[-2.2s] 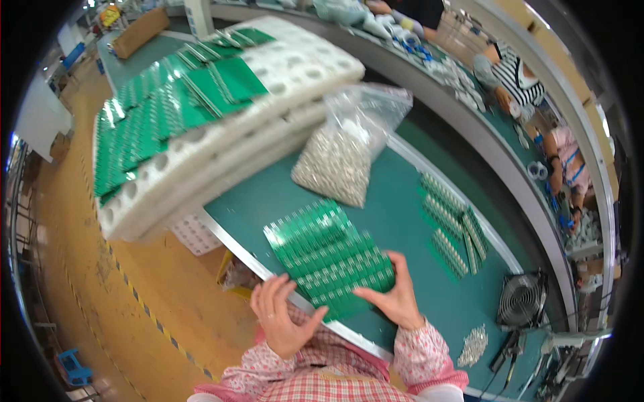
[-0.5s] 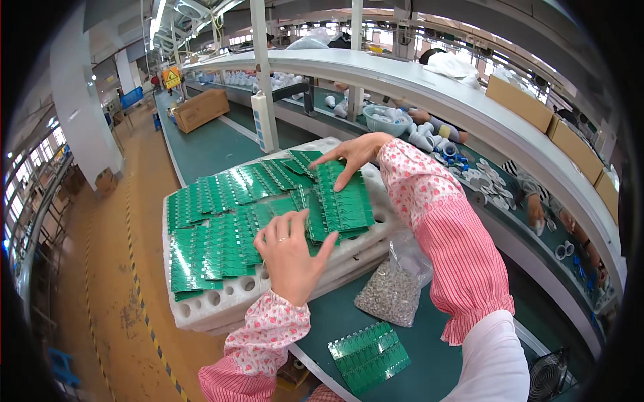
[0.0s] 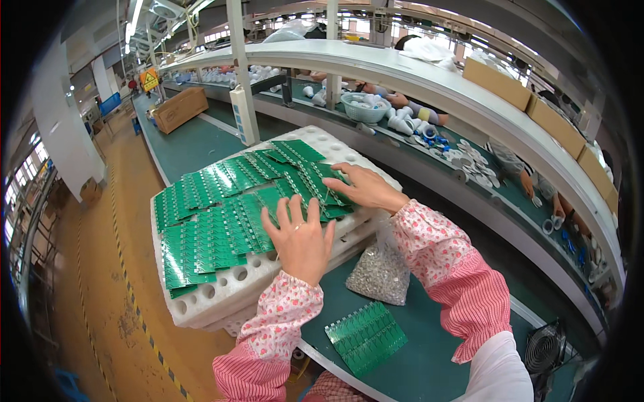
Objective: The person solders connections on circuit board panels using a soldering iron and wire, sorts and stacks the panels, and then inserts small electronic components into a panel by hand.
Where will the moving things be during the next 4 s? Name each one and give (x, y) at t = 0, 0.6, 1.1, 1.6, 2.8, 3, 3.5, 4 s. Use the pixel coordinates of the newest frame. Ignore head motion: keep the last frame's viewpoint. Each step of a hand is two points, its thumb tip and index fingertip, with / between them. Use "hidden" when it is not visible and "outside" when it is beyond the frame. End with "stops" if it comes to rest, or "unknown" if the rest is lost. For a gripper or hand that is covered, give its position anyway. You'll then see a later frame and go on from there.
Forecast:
bunch of green circuit board panels: (315, 188) (330, 184) stops
bunch of green circuit board panels: (366, 339) (372, 333) (369, 336) (374, 334) (388, 251) (390, 255) (372, 268) (378, 218)
thin solder wire: hidden hidden (295, 315) (296, 316) (300, 291) (293, 290) (288, 291) (292, 271)
left hand: (332, 225)/(316, 203) (360, 351)/(341, 315) (353, 346)/(339, 315) (353, 344)/(340, 329) (342, 272)/(345, 280) (348, 272)/(347, 279) (339, 270)/(339, 276) (338, 247)/(347, 250)
right hand: (325, 188)/(335, 170) (390, 337)/(406, 316) (375, 340)/(392, 319) (379, 330)/(394, 310) (404, 237)/(402, 222) (411, 241)/(407, 230) (388, 263)/(387, 249) (393, 211)/(389, 201)

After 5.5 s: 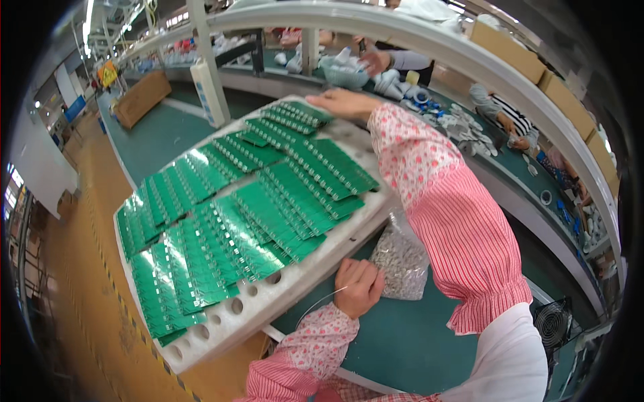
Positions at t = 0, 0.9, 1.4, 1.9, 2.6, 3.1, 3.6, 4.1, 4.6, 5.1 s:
green circuit panel with a row of connectors: hidden (497, 319) (486, 360) (450, 354) (476, 364) (502, 351) (498, 349) (498, 356) (497, 357) (497, 361)
thin solder wire: (317, 303) (327, 333) (443, 380) (422, 343) (438, 328) (463, 335) (460, 340) (464, 340) stops
left hand: (378, 271)/(375, 275) (369, 309)/(369, 315) (464, 382)/(470, 378) (444, 351)/(439, 330) (474, 347)/(469, 323) (495, 334)/(496, 327) (490, 340)/(490, 331) (490, 347)/(490, 337) (489, 350)/(489, 341) (489, 355)/(489, 345)
right hand: (303, 100)/(319, 106) (488, 327)/(500, 313) (477, 378)/(476, 379) (500, 389)/(508, 388) (507, 362)/(511, 363) (510, 357)/(508, 355) (505, 350)/(509, 347) (509, 361)/(513, 361) (501, 347)/(501, 342) (499, 346)/(498, 340)

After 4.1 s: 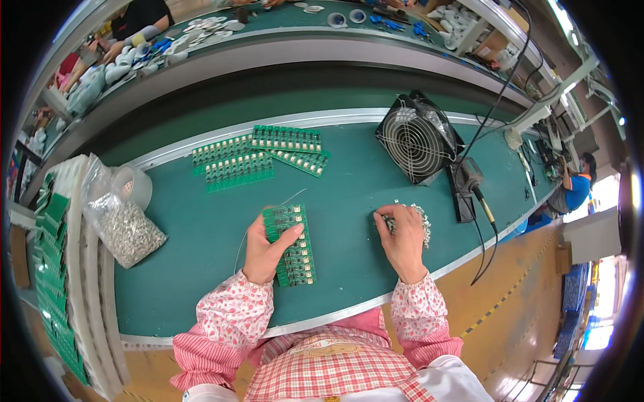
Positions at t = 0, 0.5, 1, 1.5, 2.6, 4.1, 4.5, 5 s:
left hand: (300, 229)/(292, 216) (304, 231)/(297, 220) (309, 238)/(301, 226) (311, 241)/(301, 224) (307, 231)/(299, 224) (307, 236)/(302, 223) (311, 237)/(306, 220) (315, 242)/(309, 222)
right hand: (378, 218)/(383, 215) (318, 220)/(313, 213) (317, 219)/(315, 210) (336, 222)/(340, 206) (332, 215)/(327, 211) (366, 232)/(371, 227) (325, 223)/(322, 222) (316, 225)/(316, 226)

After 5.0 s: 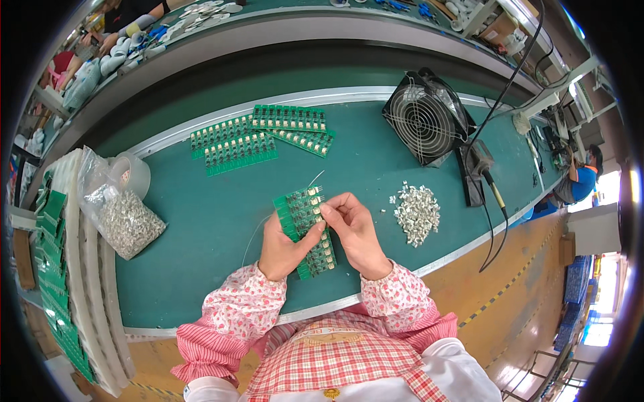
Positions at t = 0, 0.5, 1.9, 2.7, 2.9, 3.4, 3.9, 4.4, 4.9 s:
green circuit panel with a row of connectors: (305, 232) (296, 219) (302, 222) (295, 214) stops
pile of small white components: (417, 213) (417, 213) (417, 213) (411, 208) (411, 207) (399, 201) (404, 206) stops
left hand: (321, 226)/(314, 205) (308, 215)/(303, 201) (317, 219)/(312, 206) (309, 219)/(299, 200) (312, 220)/(303, 202) stops
right hand: (322, 208)/(322, 209) (384, 216)/(393, 207) (323, 208)/(320, 211) (386, 211)/(417, 188) (398, 217)/(424, 189) (391, 201)/(396, 188) (365, 198)/(365, 191) (343, 197)/(341, 194) (319, 203)/(316, 205)

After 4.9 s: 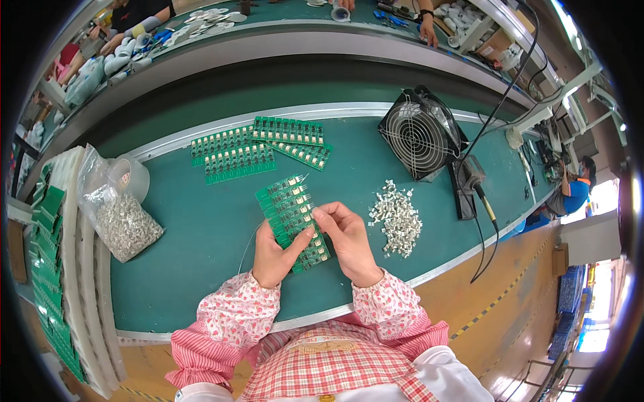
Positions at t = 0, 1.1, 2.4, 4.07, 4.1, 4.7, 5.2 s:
right hand: (316, 214)/(313, 216) (376, 199)/(381, 193) (328, 219)/(328, 217) (377, 220)/(378, 215) (378, 216)/(378, 212) (331, 224)/(329, 221) (322, 226)/(322, 228)

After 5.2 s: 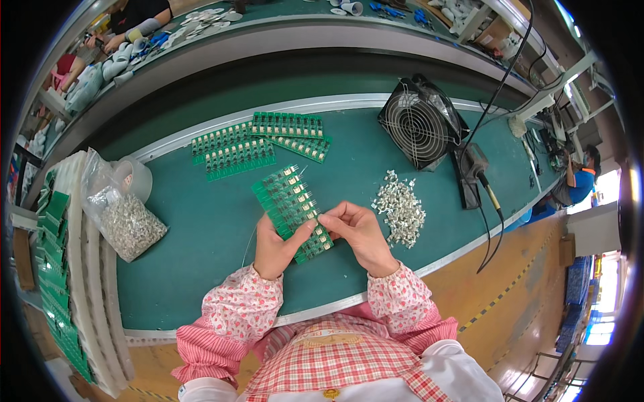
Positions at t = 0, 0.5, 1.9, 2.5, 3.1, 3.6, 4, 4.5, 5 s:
green circuit panel with a row of connectors: (293, 214) (298, 213) (293, 206) (292, 207) (295, 208) (289, 203) stops
left hand: (311, 222)/(304, 209) (320, 232)/(311, 210) (314, 223)/(304, 201) (312, 224)/(300, 204) (315, 225)/(305, 209) stops
right hand: (324, 219)/(324, 221) (324, 220)/(328, 219) (352, 209)/(348, 200) (327, 220)/(325, 221) (327, 223)/(327, 224) (350, 207)/(360, 195) (383, 202)/(389, 192) (386, 205)/(390, 200) (340, 225)/(340, 217)

